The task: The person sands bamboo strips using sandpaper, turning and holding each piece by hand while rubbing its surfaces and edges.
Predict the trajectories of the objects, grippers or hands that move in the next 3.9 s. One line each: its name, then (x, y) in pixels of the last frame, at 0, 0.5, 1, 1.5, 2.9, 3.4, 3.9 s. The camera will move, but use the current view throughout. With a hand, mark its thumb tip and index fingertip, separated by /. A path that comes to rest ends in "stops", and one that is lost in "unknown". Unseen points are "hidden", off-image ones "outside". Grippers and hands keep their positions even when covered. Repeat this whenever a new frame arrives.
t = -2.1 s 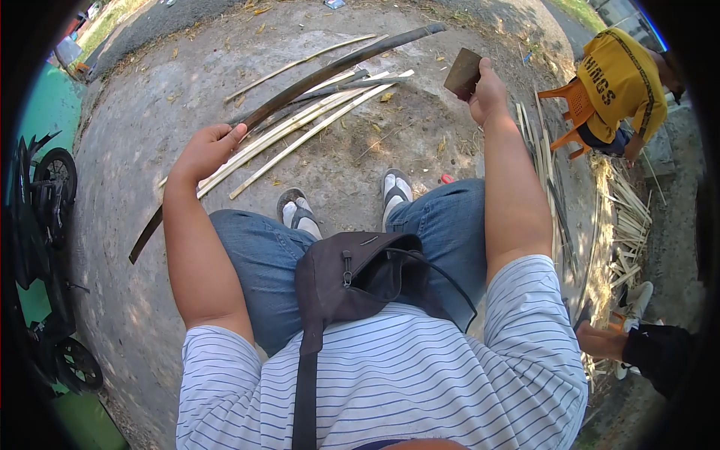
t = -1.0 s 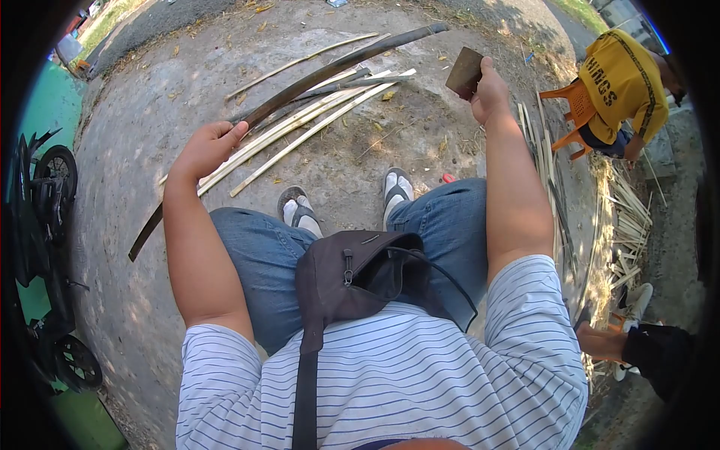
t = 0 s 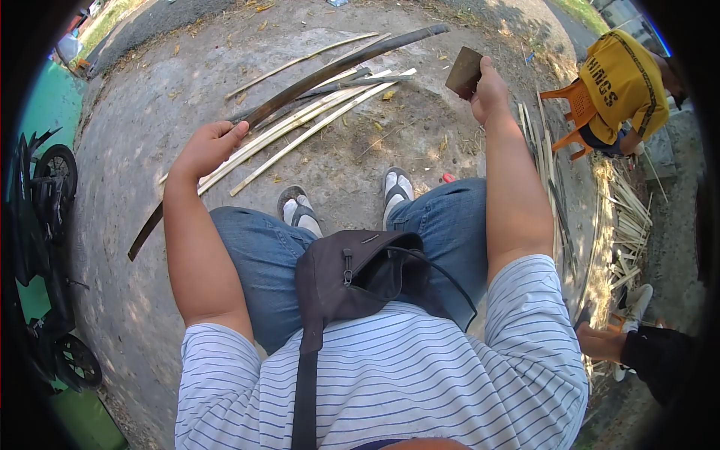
long dark bamboo strip: (278, 100) (277, 100) (278, 100) (291, 106) (264, 116) stops
folded brown sandpaper: (465, 72) (465, 71) (464, 72) (401, 26) (316, 80) (377, 56) (391, 57)
left hand: (248, 123)/(235, 148) (249, 123)/(235, 148) (248, 124)/(235, 149) (275, 120)/(259, 131) (290, 118)/(272, 113) (280, 117)/(263, 112) (277, 119)/(260, 116)
right hand: (487, 58)/(470, 59) (486, 58)/(471, 58) (485, 57)/(470, 58) (393, 49)/(392, 33) (319, 102)/(316, 87) (373, 65)/(374, 65) (384, 66)/(385, 69)

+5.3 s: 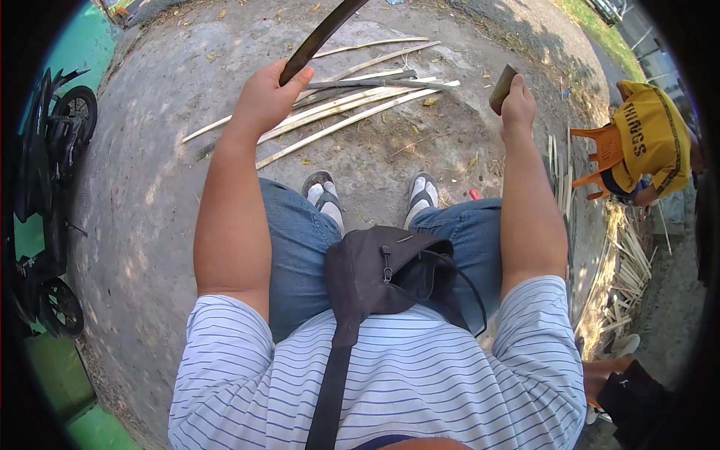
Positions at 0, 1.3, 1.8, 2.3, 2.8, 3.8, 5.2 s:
long dark bamboo strip: (308, 47) (336, 71) (334, 74) (332, 76) stops
folded brown sandpaper: (503, 89) (492, 72) (490, 73) (490, 73) (489, 73) stops
left hand: (314, 69)/(297, 82) (331, 90)/(305, 96) (329, 94)/(305, 96) (329, 94)/(304, 95) (329, 95)/(302, 99) (325, 96)/(303, 103) (326, 98)/(299, 106)
right hand: (517, 75)/(505, 77) (522, 66)/(505, 61) (519, 66)/(501, 61) (519, 66)/(499, 61) (516, 65)/(498, 61) stops

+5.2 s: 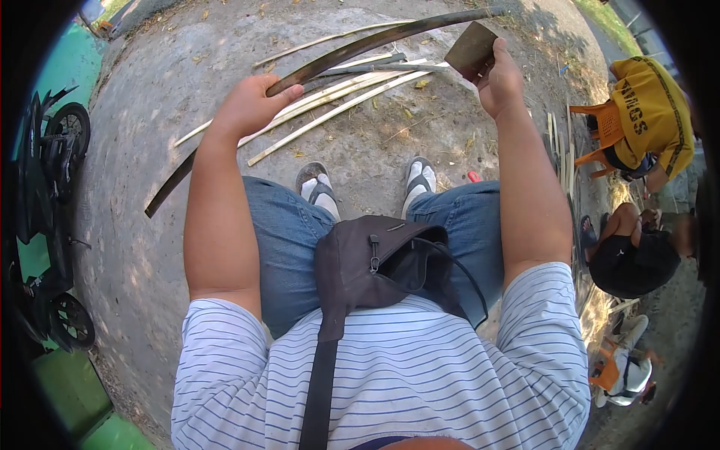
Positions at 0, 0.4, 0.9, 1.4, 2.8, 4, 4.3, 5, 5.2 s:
long dark bamboo strip: (308, 70) (308, 70) (308, 71) (294, 77) (280, 88) (314, 75) (318, 76) (343, 67) (343, 68)
folded brown sandpaper: (471, 51) (471, 50) (471, 50) (474, 73) hidden (466, 56) (467, 53) stops

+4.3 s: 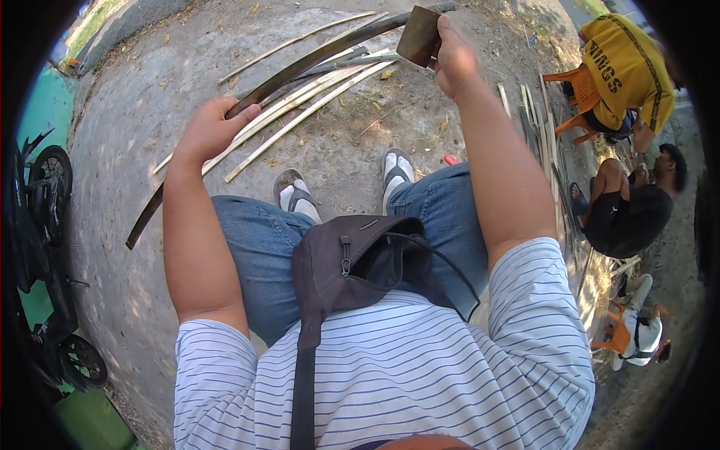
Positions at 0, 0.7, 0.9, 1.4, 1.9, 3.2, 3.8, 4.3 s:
long dark bamboo strip: (270, 85) (294, 72) (294, 73) (297, 75) (292, 74) (287, 77) (280, 81) (274, 86)

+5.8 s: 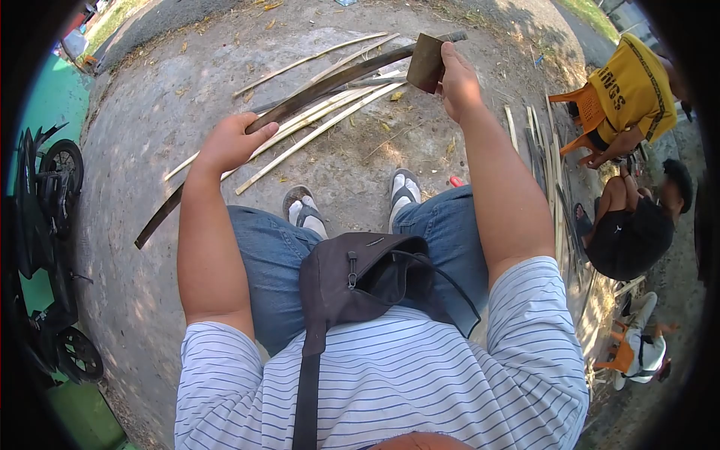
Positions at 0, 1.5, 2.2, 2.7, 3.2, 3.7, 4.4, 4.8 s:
long dark bamboo strip: (288, 106) (286, 106) (282, 106) (269, 99) (294, 103) (301, 105) (301, 106) (304, 110)
folded brown sandpaper: (425, 62) (425, 63) (424, 64) (429, 70) (450, 68) (452, 65) (445, 67) (445, 65)
right hand: (445, 43)/(431, 45) (444, 43)/(429, 45) (444, 44)/(428, 46) (449, 51)/(436, 53) (473, 50)/(455, 50) (475, 47)/(455, 47) (466, 47)/(447, 47) (468, 47)/(448, 47)

